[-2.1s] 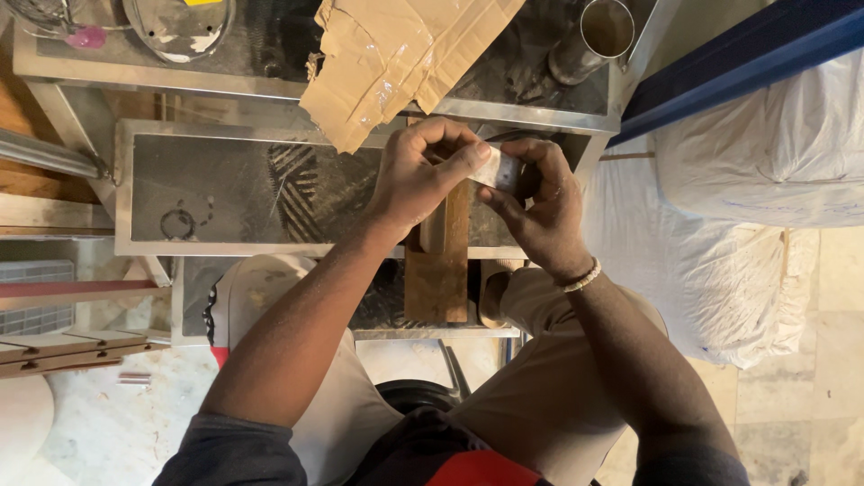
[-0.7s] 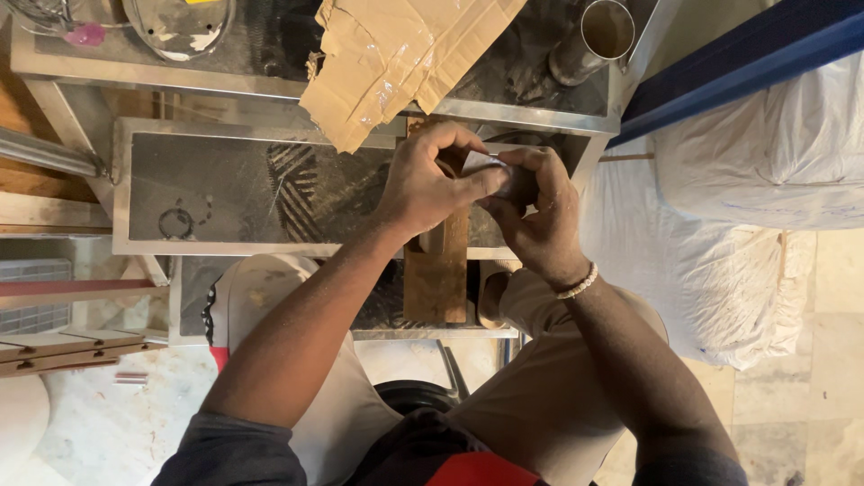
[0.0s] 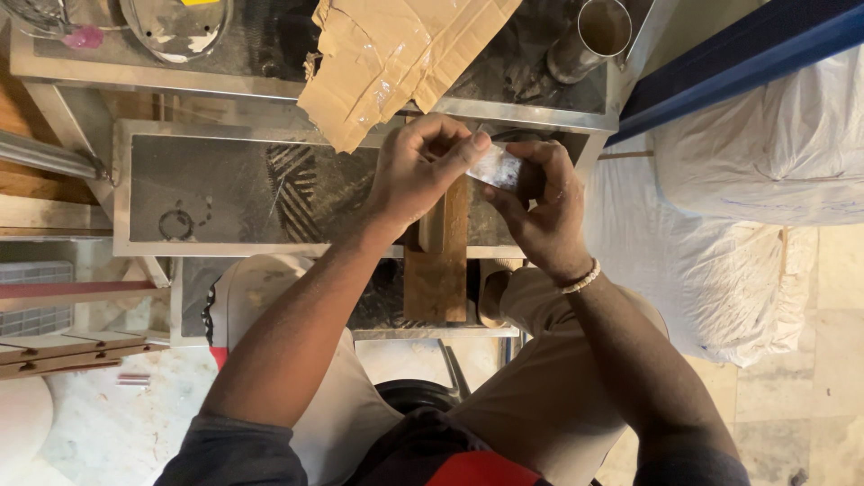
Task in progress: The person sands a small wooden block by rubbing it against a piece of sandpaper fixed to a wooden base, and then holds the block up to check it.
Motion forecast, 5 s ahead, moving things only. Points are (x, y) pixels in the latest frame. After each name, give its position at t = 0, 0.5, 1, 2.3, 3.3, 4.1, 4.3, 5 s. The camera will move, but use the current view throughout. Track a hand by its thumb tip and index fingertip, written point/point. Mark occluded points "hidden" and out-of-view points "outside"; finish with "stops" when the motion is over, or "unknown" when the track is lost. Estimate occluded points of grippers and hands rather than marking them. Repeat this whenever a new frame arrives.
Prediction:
left hand: (479, 144)/(469, 155) (489, 181)/(479, 170) (482, 183)/(481, 164) (483, 149)/(463, 167) (483, 151)/(469, 163) (471, 173)/(484, 153) (471, 184)/(488, 149) (483, 152)/(483, 150)

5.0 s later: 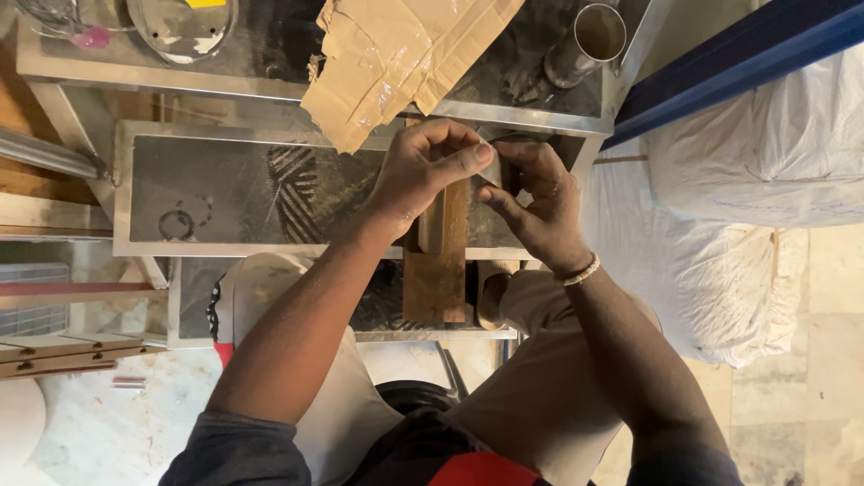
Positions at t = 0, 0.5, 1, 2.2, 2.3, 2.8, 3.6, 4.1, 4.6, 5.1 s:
small flat metal blade: (494, 169) (494, 162) (478, 184) (506, 148) (512, 146) (623, 12) (587, 25) (616, 30) (464, 192) (429, 220)
left hand: (482, 154)/(481, 151) (470, 130)/(465, 142) (480, 147)/(478, 160) (473, 138)/(482, 140) (473, 131)/(481, 132) (563, 113)/(562, 101) (548, 129)/(549, 124) (478, 119)/(480, 117) (421, 148)/(422, 139) (403, 234)/(408, 224)
right hand: (479, 196)/(497, 150) (497, 177)/(488, 160) (495, 177)/(482, 193) (524, 154)/(510, 155) (519, 158)/(513, 151) (636, 10)/outside (601, 30)/(597, 19) (643, 21)/(646, 24) (489, 182)/(483, 174) (445, 226)/(434, 219)

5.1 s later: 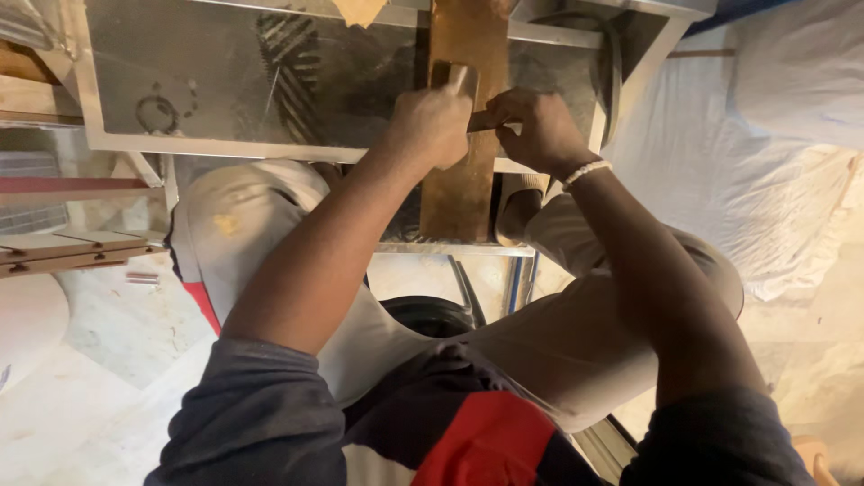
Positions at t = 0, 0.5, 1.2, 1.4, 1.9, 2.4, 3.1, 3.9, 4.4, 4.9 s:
small flat metal blade: (482, 120) (474, 136) (469, 109) (463, 135) (471, 134) (472, 138) (478, 70) (474, 87) (480, 89) (480, 115)
left hand: (448, 135)/(452, 123) (463, 199)/(471, 130) (457, 164)/(465, 112) (460, 195)/(462, 141) (466, 196)/(467, 146) (475, 207)/(467, 147) (486, 149)/(466, 107) (457, 153)/(455, 130) (487, 161)/(479, 96) (478, 144)/(464, 106)
right hand: (501, 129)/(489, 119) (486, 152)/(479, 126) (479, 127)/(467, 102) (470, 145)/(462, 128) (491, 144)/(469, 111) (491, 152)/(468, 135) (493, 94)/(478, 69) (493, 108)/(469, 76) (498, 108)/(479, 79) (500, 133)/(478, 106)

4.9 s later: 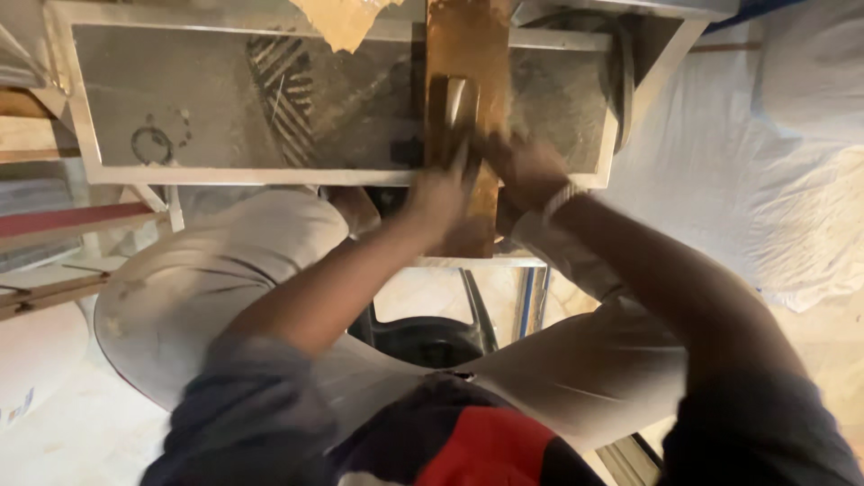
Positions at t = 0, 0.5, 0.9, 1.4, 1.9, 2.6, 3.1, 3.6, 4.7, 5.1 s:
small flat metal blade: (478, 143) (470, 193) (475, 180) (479, 154) (473, 112) (474, 190) (473, 139) (470, 107) (487, 227) (599, 127)
left hand: (477, 171)/(463, 133) (465, 186)/(466, 148) (472, 258)/(475, 189) (477, 186)/(460, 149) (482, 195)/(467, 139) (476, 220)/(469, 163) (459, 173)/(454, 129) (478, 160)/(463, 110) (473, 257)/(456, 239) (602, 67)/(570, 87)
right hand: (498, 163)/(476, 136) (484, 211)/(460, 189) (493, 193)/(471, 171) (498, 172)/(477, 151) (491, 139)/(474, 114) (494, 195)/(472, 173) (493, 158)/(478, 135) (491, 137)/(473, 112) (506, 227)/(482, 211) (632, 150)/(595, 134)

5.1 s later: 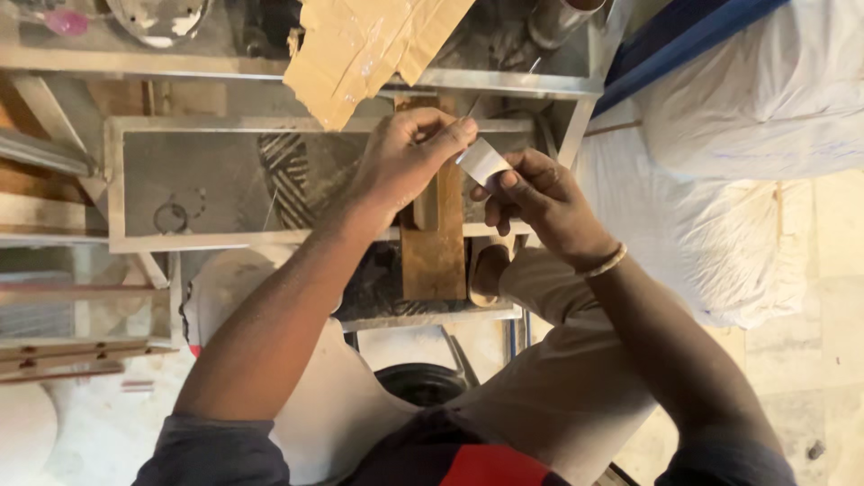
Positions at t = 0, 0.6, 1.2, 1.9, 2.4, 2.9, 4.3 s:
small flat metal blade: (486, 166) (492, 131) (495, 121) (490, 119) (485, 104) (493, 88) (489, 93)
left hand: (471, 128)/(465, 145) (496, 103)/(489, 113) (480, 99)/(480, 111) (476, 102)/(474, 109) (480, 111)/(481, 90) (487, 101)/(502, 56) (485, 104)/(489, 65)
right hand: (510, 177)/(488, 172) (490, 143)/(482, 138) (495, 133)/(489, 141) (483, 133)/(478, 134) (482, 122)/(470, 123) (488, 106)/(471, 110) (487, 108)/(468, 107)

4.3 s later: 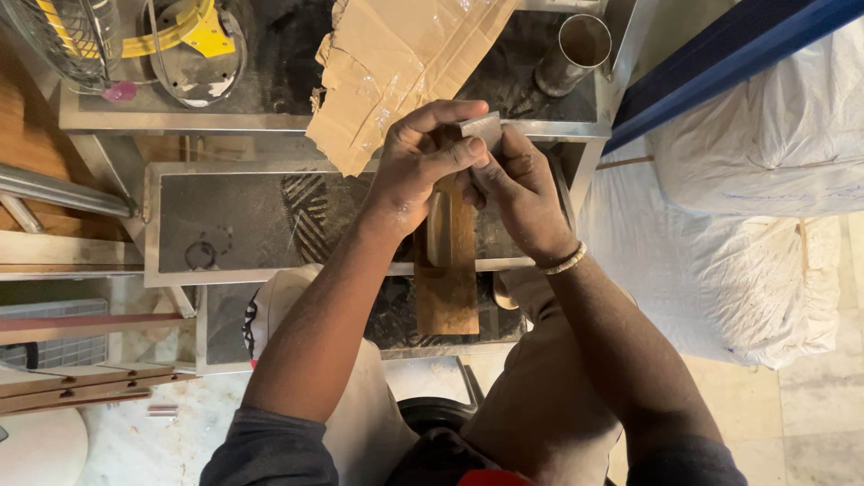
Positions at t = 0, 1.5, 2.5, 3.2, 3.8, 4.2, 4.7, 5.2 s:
small flat metal blade: (481, 136) (476, 141) (479, 151) (484, 133) (471, 132) (458, 134) (470, 122) (461, 137)
left hand: (476, 146)/(480, 111) (468, 127)/(469, 126) (474, 131)/(465, 136) (462, 134)/(463, 126) (457, 114)/(453, 120) (470, 127)/(452, 131) (455, 119)/(453, 117) (457, 120)/(446, 130)
right hand: (478, 150)/(462, 148) (469, 158)/(467, 156) (465, 163)/(463, 158) (473, 157)/(476, 147) (466, 154)/(466, 151) (460, 160)/(450, 138) (465, 147)/(459, 139) (453, 158)/(456, 157)

